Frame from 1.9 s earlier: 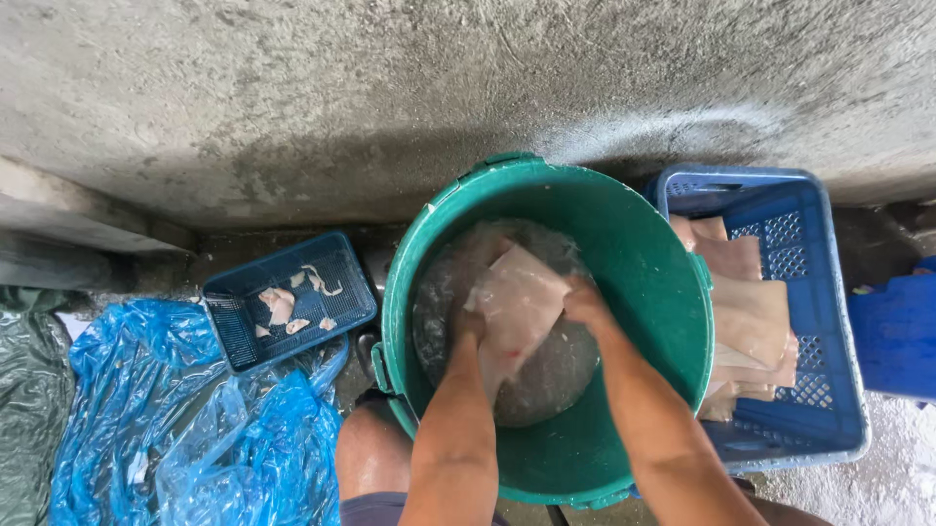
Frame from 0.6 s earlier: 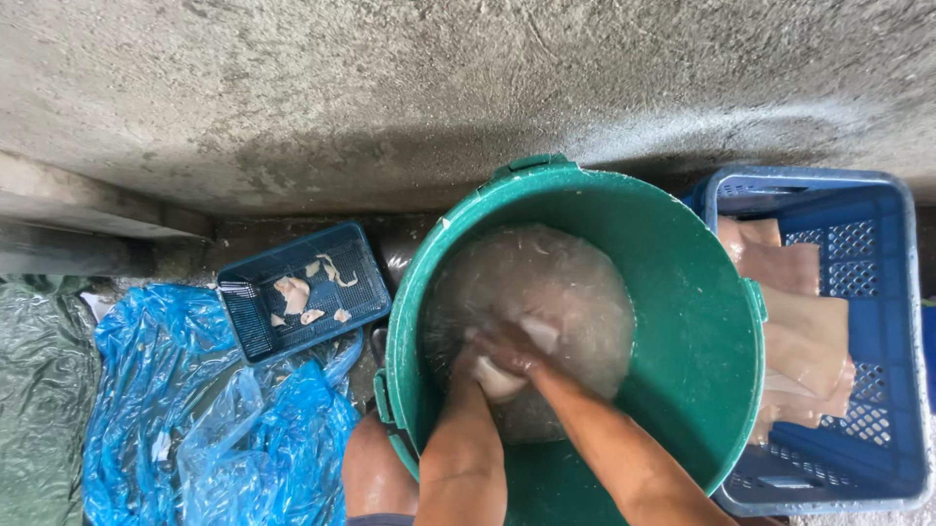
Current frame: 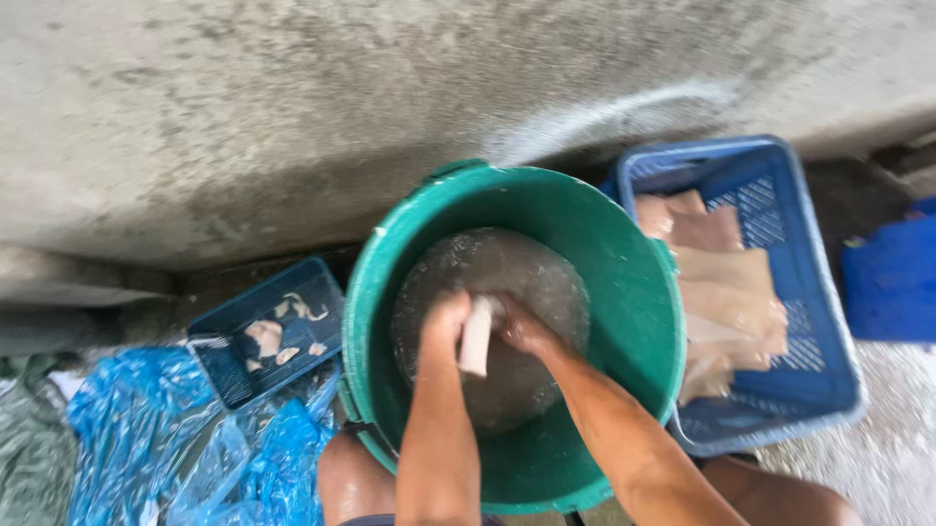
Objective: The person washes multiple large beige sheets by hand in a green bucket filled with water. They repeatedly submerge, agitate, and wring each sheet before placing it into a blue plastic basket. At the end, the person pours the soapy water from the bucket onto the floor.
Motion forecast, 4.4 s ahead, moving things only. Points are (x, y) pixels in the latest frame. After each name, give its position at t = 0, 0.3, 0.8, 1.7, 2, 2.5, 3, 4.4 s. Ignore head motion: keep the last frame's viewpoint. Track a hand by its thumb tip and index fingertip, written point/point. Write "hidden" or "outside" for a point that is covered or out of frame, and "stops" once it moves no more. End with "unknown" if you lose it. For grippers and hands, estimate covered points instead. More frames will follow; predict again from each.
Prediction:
beige sheet with a red spot: (478, 333) (487, 248) (563, 273) (879, 299) (802, 293) (711, 243) (705, 215) (705, 215)
left hand: (459, 272)/(467, 282) (466, 233)/(478, 231) (566, 310)/(567, 287) (823, 295)/(813, 277) (781, 274)/(768, 258) (702, 226)/(694, 175) (722, 216)/(749, 168) (476, 291)/(462, 222)
right hand: (488, 317)/(480, 301) (537, 282)/(524, 252) (571, 337)/(608, 280) outside (903, 311)/(904, 306) (782, 251)/(800, 248) (754, 223)/(754, 209) (491, 287)/(490, 272)

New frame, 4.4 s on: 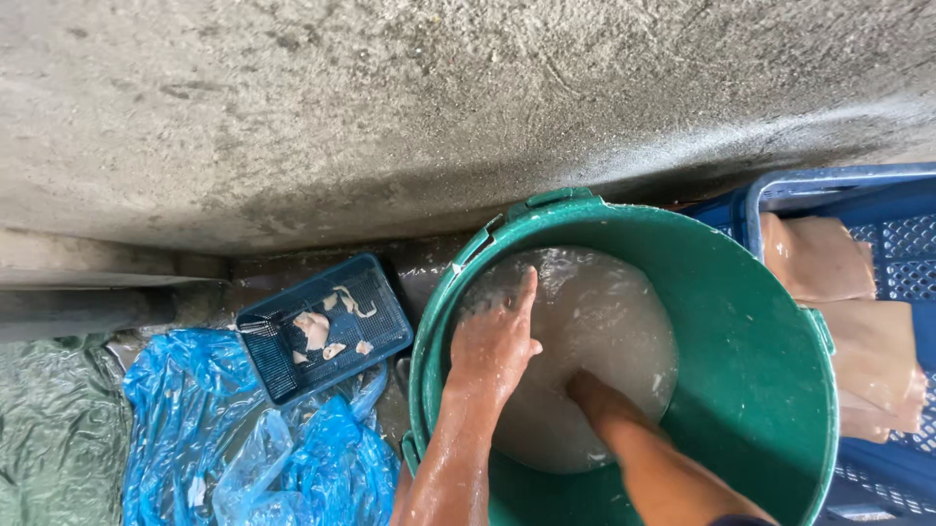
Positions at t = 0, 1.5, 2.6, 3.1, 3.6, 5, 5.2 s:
beige sheet: hidden (529, 387) (550, 307) (548, 337) (538, 353) (600, 321) (616, 311)
left hand: (538, 349)/(530, 267) (501, 331)/(507, 336) (490, 298)/(500, 298) (501, 319)/(520, 327) (494, 318)/(530, 325) (548, 278)/(513, 270) (617, 312)/(588, 295)
right hand: (543, 316)/(543, 298) (507, 344)/(511, 330) (563, 311)/(559, 310) (561, 344)/(564, 331) (545, 323)/(544, 334) (625, 330)/(599, 302) (644, 357)/(633, 316)

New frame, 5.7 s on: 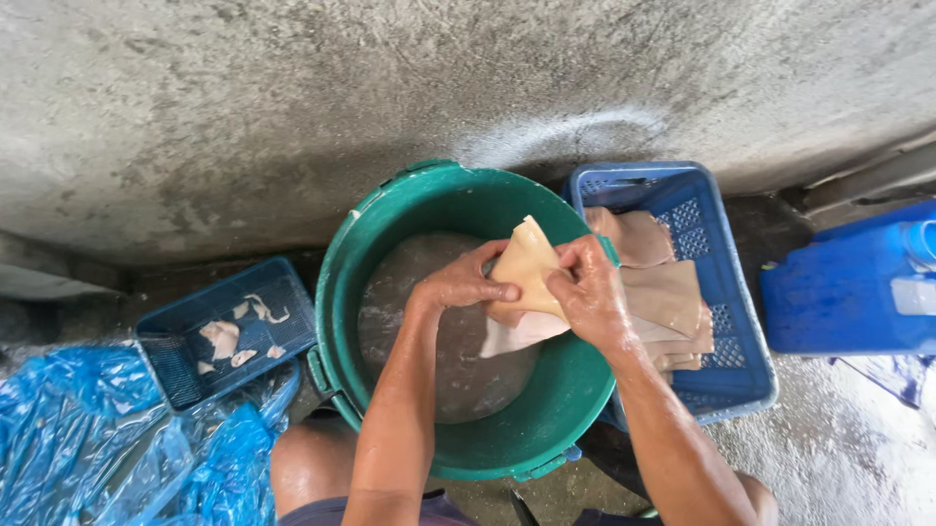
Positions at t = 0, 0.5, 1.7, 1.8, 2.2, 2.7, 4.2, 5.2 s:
beige sheet: (526, 285) (584, 256) (690, 310) stops
beige sheet with a pink mark: hidden hidden hidden hidden hidden hidden (474, 324) (434, 253)
left hand: (516, 296)/(515, 242) (529, 248)/(504, 231) (680, 319)/(677, 257) (672, 308)/(671, 253) (458, 217)/(465, 180) (408, 220)/(429, 171) (440, 333)/(438, 339) (448, 269)/(444, 246)
right hand: (555, 276)/(567, 267) (652, 259)/(670, 264) (806, 338)/(821, 327) (782, 320)/(792, 307) (526, 244)/(526, 223) (471, 270)/(478, 256) (489, 327)/(492, 324) (462, 303)/(467, 247)

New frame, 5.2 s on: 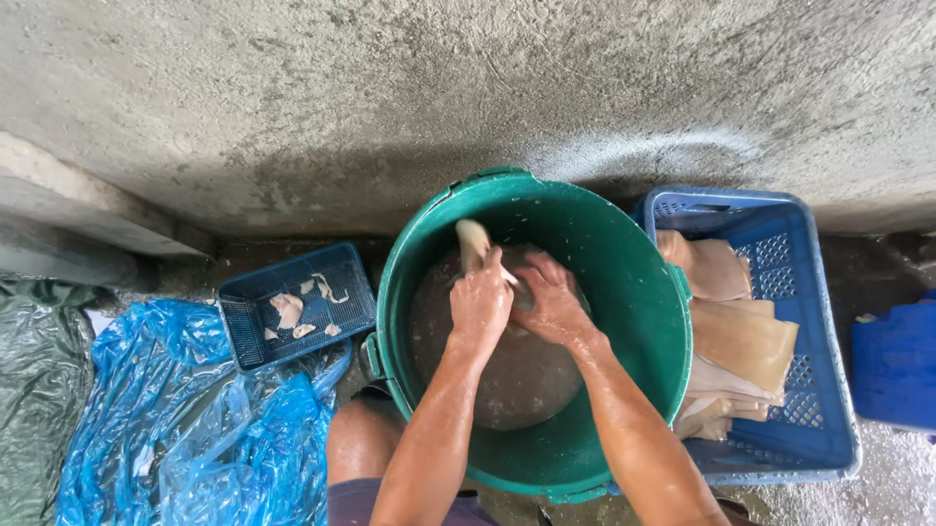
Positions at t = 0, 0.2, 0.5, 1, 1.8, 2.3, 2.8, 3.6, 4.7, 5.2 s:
beige sheet with a pink mark: (486, 259) (489, 253) (521, 253) (655, 308) (794, 416) (743, 414) stops
beige sheet with red numbers: hidden hidden hidden hidden hidden hidden hidden hidden (488, 324) (530, 393)
left hand: (499, 277)/(498, 254) (500, 273)/(500, 242) (553, 289)/(529, 240) (629, 327)/(624, 284) (785, 395)/(761, 374) (742, 373)/(770, 331) (509, 292)/(531, 261) (505, 303)/(519, 267) (505, 330)/(495, 327) (517, 347)/(501, 335)
right hand: (508, 311)/(519, 257) (483, 306)/(510, 256) (541, 270)/(537, 253) (685, 325)/(695, 287) (813, 432)/(824, 420) (785, 407)/(802, 386) (517, 296)/(529, 263) (530, 370)/(521, 346) (518, 324)/(519, 305) (478, 324)/(487, 313)

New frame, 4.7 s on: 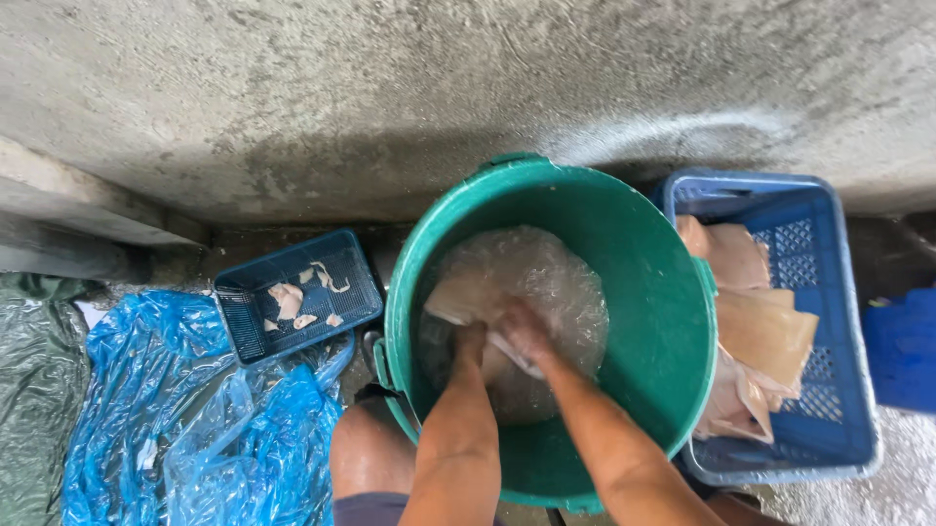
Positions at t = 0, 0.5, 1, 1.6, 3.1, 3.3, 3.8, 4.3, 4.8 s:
beige sheet with red numbers: (475, 307) (518, 378) (520, 373) (570, 254) (737, 270) stops
beige sheet: hidden (458, 384) (467, 365) (520, 288) (728, 366) (772, 361) (754, 339) (784, 330) (784, 330)
left hand: (491, 314)/(482, 311) (503, 332)/(488, 319) (493, 342)/(496, 338) (532, 282)/(492, 242) outside outside (728, 333)/(748, 295) (524, 267)/(532, 231) (519, 294)/(523, 245)
right hand: (504, 308)/(505, 288) (462, 309)/(473, 297) (521, 327)/(524, 318) (604, 295)/(616, 279) (855, 384)/(884, 337) (817, 408)/(840, 344) (804, 360)/(842, 343) (543, 278)/(559, 235) (519, 289)/(530, 251)

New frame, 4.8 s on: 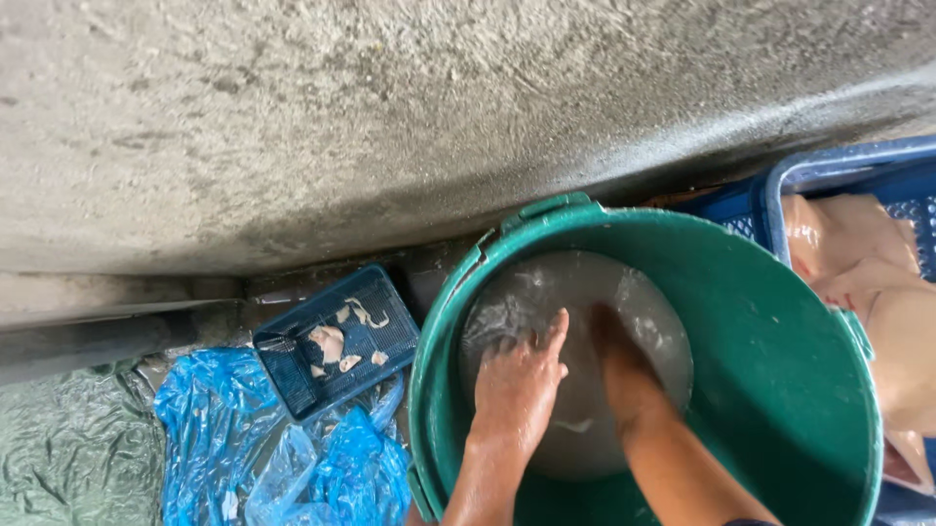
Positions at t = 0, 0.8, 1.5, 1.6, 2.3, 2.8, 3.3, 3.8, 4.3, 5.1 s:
green plastic bucket: (643, 392) (643, 392) (617, 385) (622, 389) (633, 361) (642, 371) (637, 362) (632, 375) (625, 365) (558, 342)
left hand: (562, 372)/(560, 313) (554, 352)/(551, 310) (434, 350)/(413, 298) (427, 352)/(408, 302) (435, 377)/(407, 320) (441, 369)/(416, 323) (452, 359)/(428, 316) (451, 358)/(428, 318) (446, 361)/(422, 324) (388, 345)/(363, 314)
right hand: (562, 329)/(569, 282) (537, 357)/(538, 342) (755, 361)/(793, 316) (742, 366)/(789, 319) (779, 348)/(806, 350) (772, 354)/(787, 347) (763, 356)/(783, 365) (756, 361)/(777, 367) (748, 376)/(764, 371) (672, 341)/(702, 329)

